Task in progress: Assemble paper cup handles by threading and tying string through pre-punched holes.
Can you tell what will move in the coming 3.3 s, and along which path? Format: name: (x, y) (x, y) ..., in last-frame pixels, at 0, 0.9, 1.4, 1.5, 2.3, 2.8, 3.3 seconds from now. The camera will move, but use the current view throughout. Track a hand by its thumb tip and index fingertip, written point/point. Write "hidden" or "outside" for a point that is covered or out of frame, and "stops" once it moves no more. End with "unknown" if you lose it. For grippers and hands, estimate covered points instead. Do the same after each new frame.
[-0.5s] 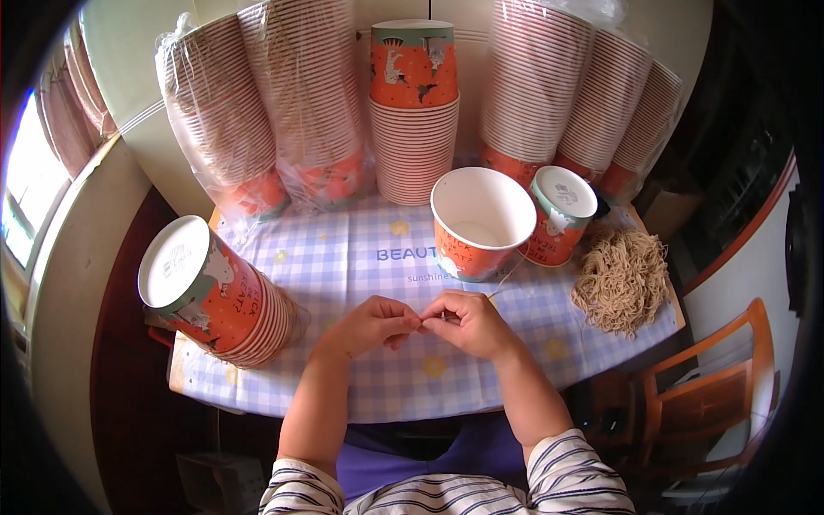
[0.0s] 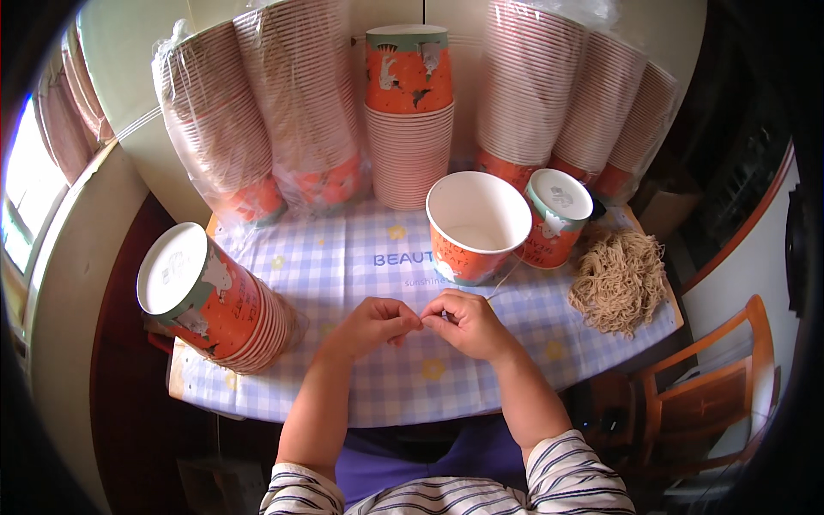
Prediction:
large orange paper cup with white interior: (476, 230) (476, 230) (460, 254) (451, 275) (441, 283) stops
piece of beige string: (474, 301) (508, 268) (540, 269) (479, 275) (394, 297) (387, 296) (381, 300)
left hand: (416, 319)/(419, 328) (412, 230)/(410, 228) (413, 260)/(403, 232) (409, 295)/(390, 261) (397, 327)/(375, 296) (397, 322)/(379, 292) (377, 309)/(379, 297)
right hand: (428, 320)/(428, 317) (496, 263)/(498, 263) (511, 250)/(509, 249) (473, 279)/(472, 277) (398, 301)/(398, 296) (393, 297)/(392, 294) (392, 300)/(389, 296)

